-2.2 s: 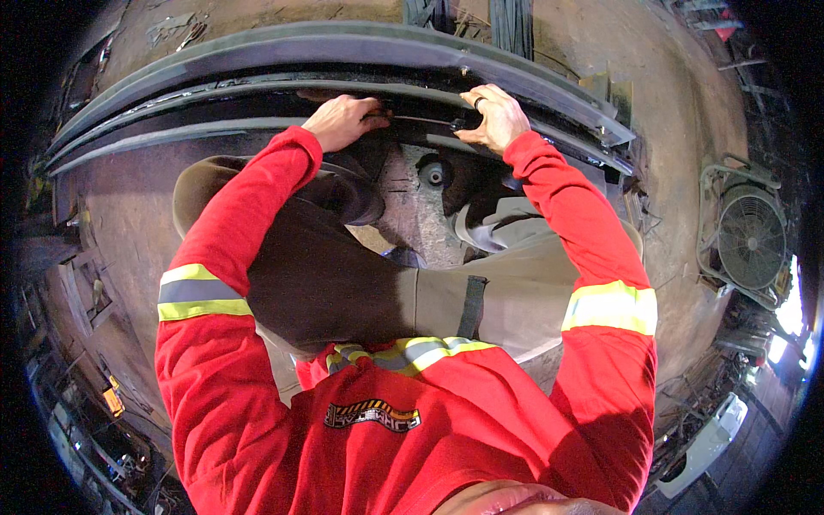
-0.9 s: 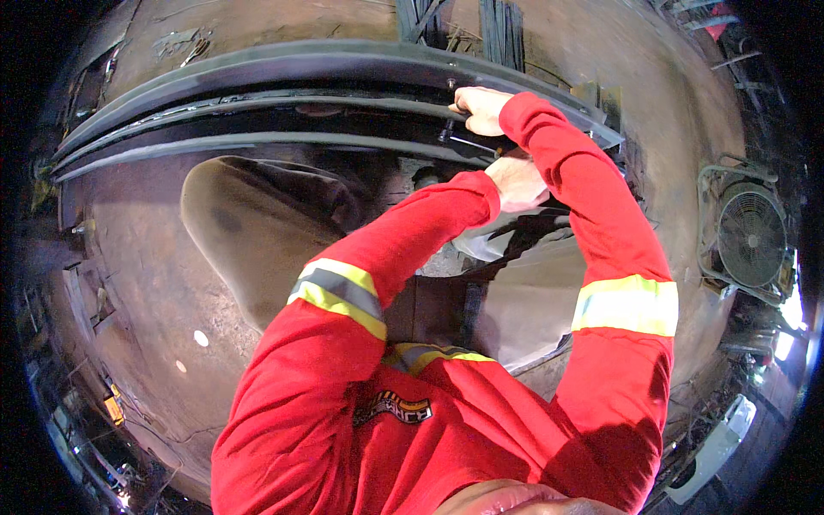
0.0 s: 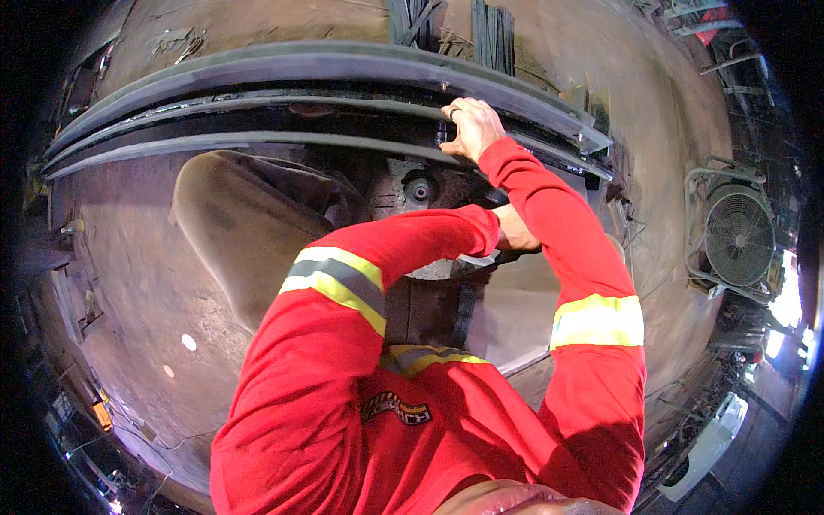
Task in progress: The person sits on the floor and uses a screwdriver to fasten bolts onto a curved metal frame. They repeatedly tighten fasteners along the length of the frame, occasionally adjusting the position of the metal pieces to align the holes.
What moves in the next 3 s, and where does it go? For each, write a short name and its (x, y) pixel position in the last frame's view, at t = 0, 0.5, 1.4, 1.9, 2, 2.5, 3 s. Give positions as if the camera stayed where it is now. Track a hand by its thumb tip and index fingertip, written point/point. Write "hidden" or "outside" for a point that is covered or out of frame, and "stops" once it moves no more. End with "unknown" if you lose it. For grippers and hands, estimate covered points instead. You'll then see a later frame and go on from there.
yellow and black screwdriver: (400, 106) (329, 77) (383, 133) stops
left hand: (549, 239)/(566, 223) (308, 137)/(307, 108) (376, 138)/(371, 126) stops

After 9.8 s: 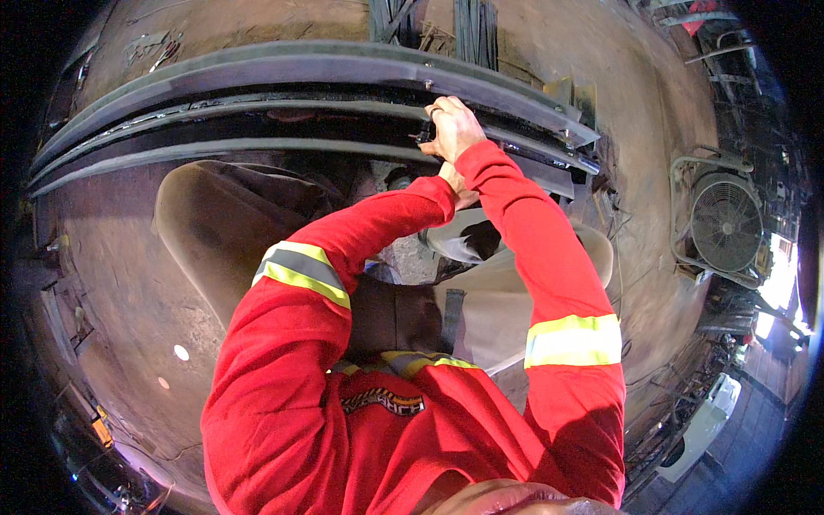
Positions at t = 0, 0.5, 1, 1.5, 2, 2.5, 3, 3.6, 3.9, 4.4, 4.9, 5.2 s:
yellow and black screwdriver: hidden hidden hidden hidden (440, 191) (354, 134) (363, 141) (341, 143) (348, 139) (456, 107) (457, 147) (452, 143)
small black metal bracket: (427, 131) (425, 132) (424, 132) (430, 134) (432, 131) (428, 133) (428, 140) (388, 180) (418, 149) (497, 172) (550, 171) (546, 169)
left hand: (490, 186)/(493, 166) (487, 180)/(497, 164) (486, 177)/(487, 155) (502, 193)/(515, 176) (419, 210)/(441, 186) (343, 146)/(334, 131) (354, 148)/(345, 134) (328, 155)/(319, 144) (338, 145)/(330, 131) (459, 127)/(444, 115) (456, 155)/(457, 140) (520, 156)/(525, 140)
right hand: (426, 148)/(430, 118) (424, 146)/(427, 116) (424, 145)/(426, 113) (428, 146)/(431, 114) (425, 144)/(430, 113) (425, 145)/(428, 111) (427, 146)/(418, 133) (384, 187)/(382, 170) (408, 162)/(413, 154) (483, 170)/(498, 168) (544, 171)/(551, 171) (543, 164)/(550, 164)

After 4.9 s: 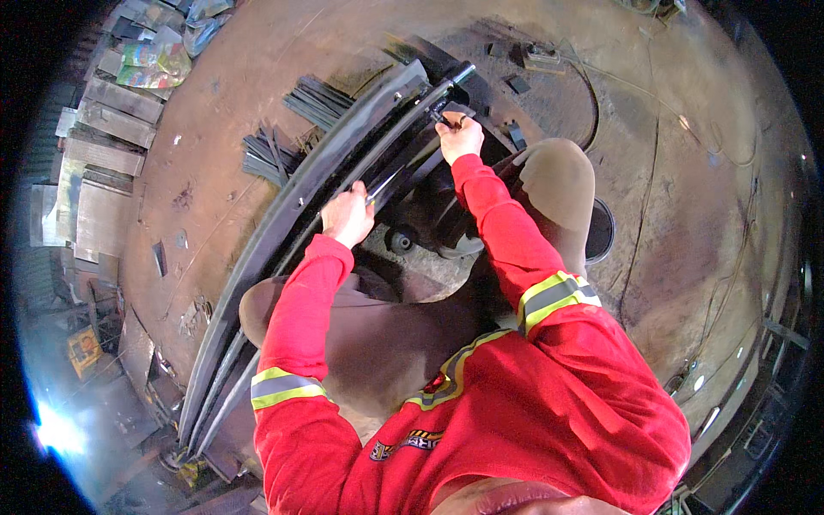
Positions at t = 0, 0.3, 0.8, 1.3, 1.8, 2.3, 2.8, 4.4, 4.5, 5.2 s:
yellow and black screwdriver: (376, 192) (370, 193) (359, 196) (349, 199) stops
left hand: (369, 205)/(358, 196) (388, 158)/(378, 145) (412, 121)/(409, 100) (426, 138)/(420, 139) (441, 116)/(447, 118) (445, 114)/(440, 114) (439, 117)/(440, 119) (441, 120)/(447, 128) stops

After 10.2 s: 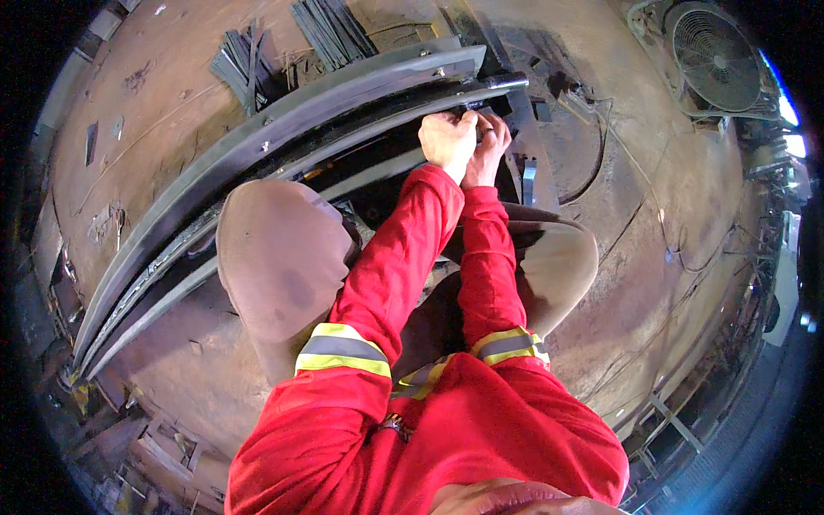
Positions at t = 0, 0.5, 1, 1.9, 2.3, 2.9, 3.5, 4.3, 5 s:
small black metal bracket: (479, 129) (479, 115) (471, 114) (476, 116) (476, 114) (488, 114) (479, 119) (485, 129) (460, 122)
left hand: (469, 114)/(465, 129) (458, 122)/(441, 129) (321, 184)/(311, 174) (328, 179)/(321, 170) (361, 179)/(347, 167) (416, 184)/(410, 176) (472, 113)/(479, 117) (478, 109)/(470, 104) (451, 115)/(455, 115)
right hand: (463, 127)/(474, 117) (467, 122)/(474, 118) (469, 112)/(464, 116) (457, 112)/(474, 115) (464, 114)/(480, 112) (471, 110)/(475, 119) (468, 127)/(483, 109) (469, 128)/(483, 121) (454, 127)/(464, 122)

